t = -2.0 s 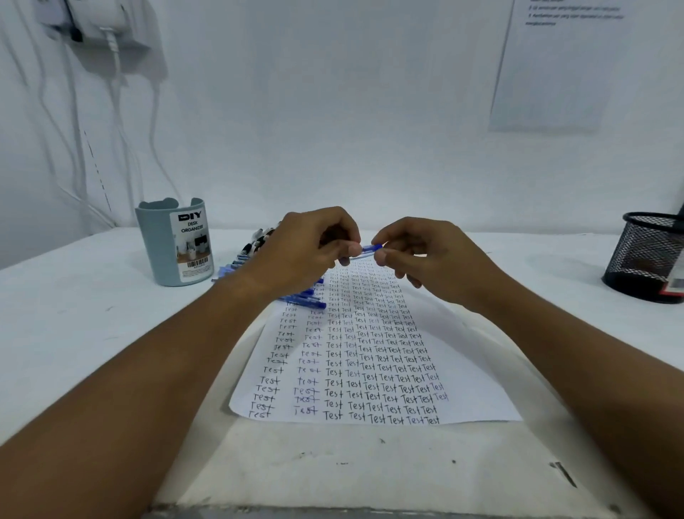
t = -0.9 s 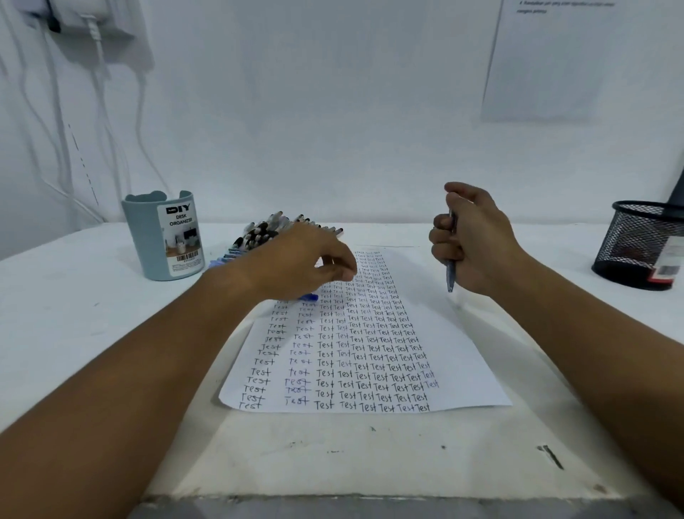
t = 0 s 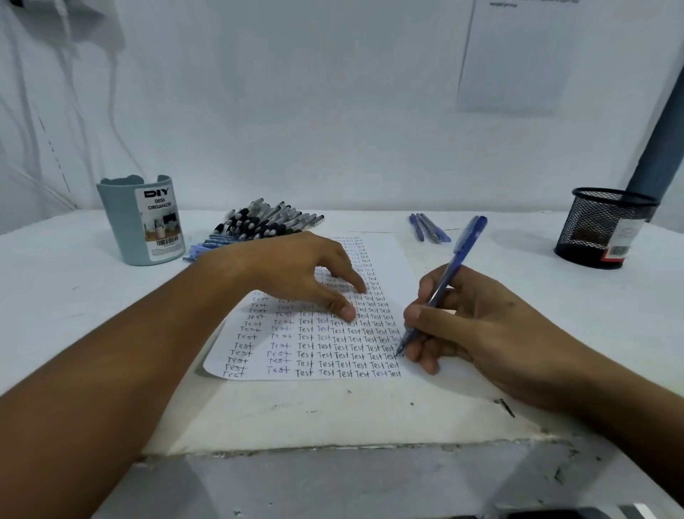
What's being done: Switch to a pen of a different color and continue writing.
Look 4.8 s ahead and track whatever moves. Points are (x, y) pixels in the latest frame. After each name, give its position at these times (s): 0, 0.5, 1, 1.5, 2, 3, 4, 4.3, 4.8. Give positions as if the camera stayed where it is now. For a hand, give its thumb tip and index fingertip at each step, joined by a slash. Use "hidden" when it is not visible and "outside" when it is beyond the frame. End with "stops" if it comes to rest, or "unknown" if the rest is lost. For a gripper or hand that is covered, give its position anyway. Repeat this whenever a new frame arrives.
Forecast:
blue retractable pen: (441, 287) (449, 287) (446, 289) (447, 288) (455, 285) (433, 229) (443, 198) (451, 222) (432, 227)
blue retractable pen: hidden hidden hidden hidden hidden hidden (286, 249) (311, 235) (316, 248)
left hand: (360, 316)/(375, 290) (360, 316)/(379, 292) (361, 317)/(378, 292) (363, 315)/(377, 293) (364, 316)/(377, 292) (265, 256)/(284, 259) (289, 237)/(302, 245) (324, 231)/(330, 226) (332, 244)/(336, 238)
right hand: (406, 315)/(419, 305) (410, 336)/(425, 309) (406, 336)/(421, 309) (413, 339)/(427, 312) (419, 334)/(432, 308) (420, 203)/(411, 231) (445, 211)/(440, 218) (464, 220)/(465, 218) (437, 219)/(441, 237)

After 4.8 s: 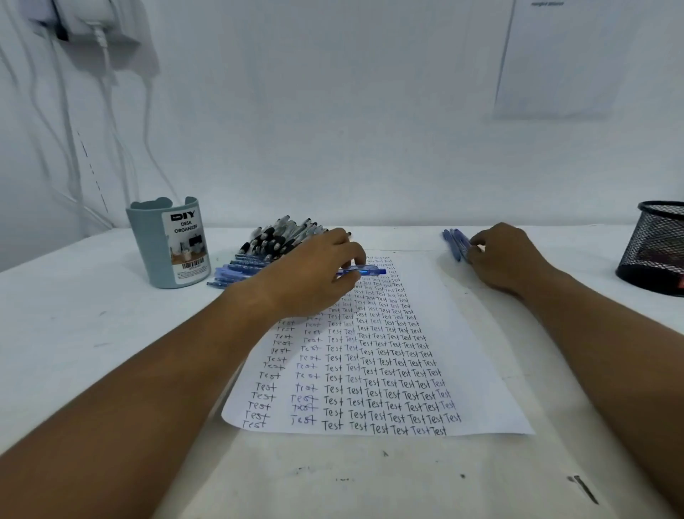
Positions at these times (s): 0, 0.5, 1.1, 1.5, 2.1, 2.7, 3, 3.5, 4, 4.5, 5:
blue retractable pen: (470, 246) hidden hidden hidden hidden (491, 259) stops
blue retractable pen: (344, 272) (353, 260) (379, 249) (399, 228) (459, 237) (501, 320) (513, 338) (511, 342) (510, 339) (514, 339) (516, 340)
left hand: (361, 268)/(366, 260) (354, 257)/(362, 256) (364, 257)/(363, 261) (374, 247)/(370, 251) (373, 291)/(376, 292) (405, 339)/(416, 313) (408, 344)/(419, 314) stops
right hand: (475, 237)/(479, 256) (448, 241)/(445, 237) (429, 228)/(422, 230) (415, 212)/(407, 214) (454, 213)/(449, 194) (462, 347)/(468, 337) (466, 397)/(484, 361) (461, 402)/(480, 365) (465, 400)/(480, 363) (467, 403)/(484, 366) (471, 398)/(488, 362)

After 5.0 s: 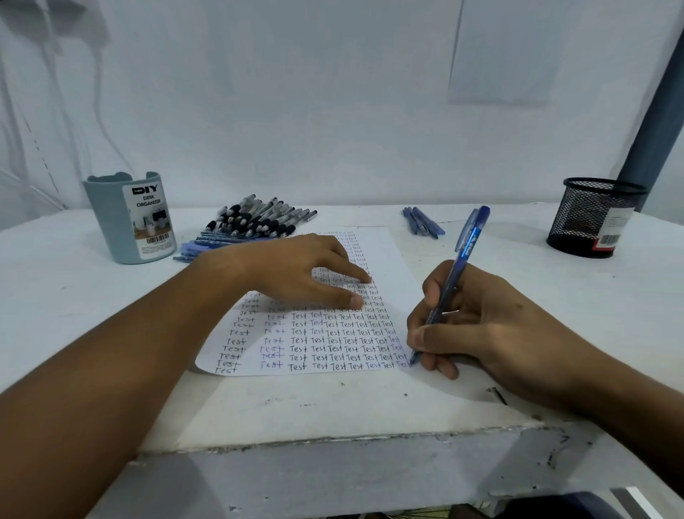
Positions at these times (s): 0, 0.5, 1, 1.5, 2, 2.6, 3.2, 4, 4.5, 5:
blue retractable pen: (450, 286) (444, 248) (406, 219) (442, 206) (444, 215) (433, 221) hidden hidden hidden hidden
blue retractable pen: hidden hidden (240, 266) (241, 264) (287, 245) (306, 235) (321, 235) (358, 193) (419, 206) (398, 197)
left hand: (363, 301)/(377, 278) (291, 243)/(312, 252) (248, 253)/(264, 256) (252, 268)/(261, 262) (310, 234)/(308, 239) (328, 226)/(334, 225) (330, 233)/(332, 229) (330, 215)/(329, 221) (330, 243)/(336, 239) (333, 253)/(332, 252)
right hand: (415, 336)/(428, 305) (432, 216)/(432, 255) (398, 188)/(388, 205) (436, 211)/(427, 210) (451, 211)/(454, 214) (435, 213)/(434, 221) (362, 234)/(354, 223) (374, 175)/(368, 178) (415, 180)/(418, 173) (383, 200)/(399, 191)

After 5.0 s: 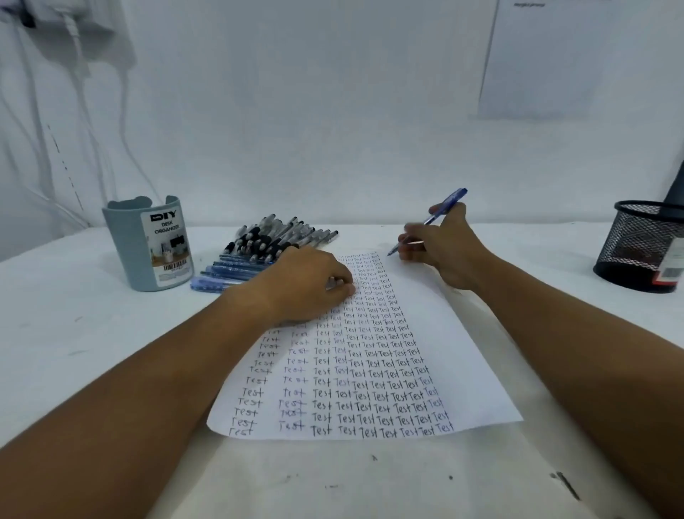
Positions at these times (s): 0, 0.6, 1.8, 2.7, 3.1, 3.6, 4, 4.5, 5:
blue retractable pen: (427, 222) (409, 220) (410, 219) (413, 220) (414, 220) (430, 211) (432, 214) (445, 201) (471, 220)
paper sheet with handwritten "Test": (356, 332) (356, 332) (356, 332) (356, 332) (356, 332) (356, 332) (356, 338) (364, 343) (364, 350)
left hand: (358, 284)/(356, 281) (362, 283)/(367, 277) (363, 285)/(367, 276) (362, 285)/(366, 278) (363, 283)/(367, 277) (363, 284)/(366, 277) (367, 291)/(369, 280) (372, 294)/(378, 279) (375, 294)/(389, 275)
right hand: (411, 225)/(428, 214) (387, 245)/(400, 229) (388, 245)/(400, 231) (393, 247)/(402, 231) (395, 246)/(404, 230) (412, 207)/(416, 217) (426, 204)/(416, 211) (443, 182)/(435, 192) (476, 225)/(481, 219)

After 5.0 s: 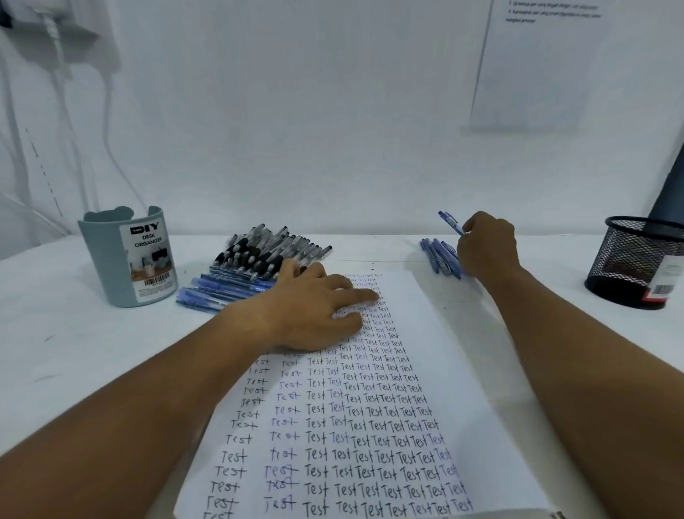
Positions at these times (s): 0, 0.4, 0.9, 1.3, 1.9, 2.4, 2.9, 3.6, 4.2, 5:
blue retractable pen: (463, 232) (455, 254) hidden hidden hidden hidden hidden hidden hidden hidden
blue retractable pen: hidden hidden (229, 316) (232, 319) (299, 288) (339, 255) (425, 247) (409, 236) (417, 237) (410, 238)
left hand: (365, 310)/(381, 290) (349, 296)/(359, 279) (242, 300)/(258, 302) (245, 331)/(258, 317) (307, 279)/(319, 280) (319, 279)/(318, 276) (333, 282)/(338, 276) (352, 305)/(352, 293) stops
right hand: (468, 238)/(472, 231) (453, 243)/(464, 252) (383, 245)/(378, 243) (375, 277)/(374, 279) (344, 289)/(339, 273) (381, 232)/(373, 234) (430, 221)/(423, 211) (399, 232)/(414, 228) (390, 266)/(403, 248) (386, 270)/(395, 251)

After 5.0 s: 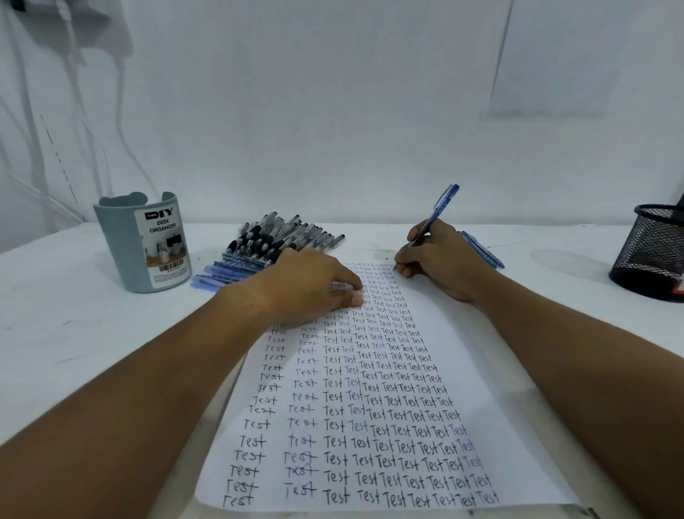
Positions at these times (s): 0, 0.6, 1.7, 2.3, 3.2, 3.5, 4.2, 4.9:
blue retractable pen: (426, 227) (428, 225) (432, 227) (445, 217) (448, 212) (485, 219) (476, 243) hidden
blue retractable pen: hidden hidden hidden hidden (265, 288) (292, 267) (319, 266) (333, 252)
left hand: (367, 295)/(366, 281) (368, 295)/(366, 282) (367, 294)/(366, 281) (285, 263)/(306, 268) (278, 291)/(293, 294) (301, 255)/(317, 266) (347, 258)/(357, 253) (341, 248)/(353, 232)
right hand: (401, 259)/(411, 240) (403, 258)/(412, 241) (407, 258)/(416, 240) (436, 200)/(423, 215) (435, 208)/(429, 215) (485, 223)/(486, 228) (481, 237)/(486, 256) (407, 249)/(392, 243)

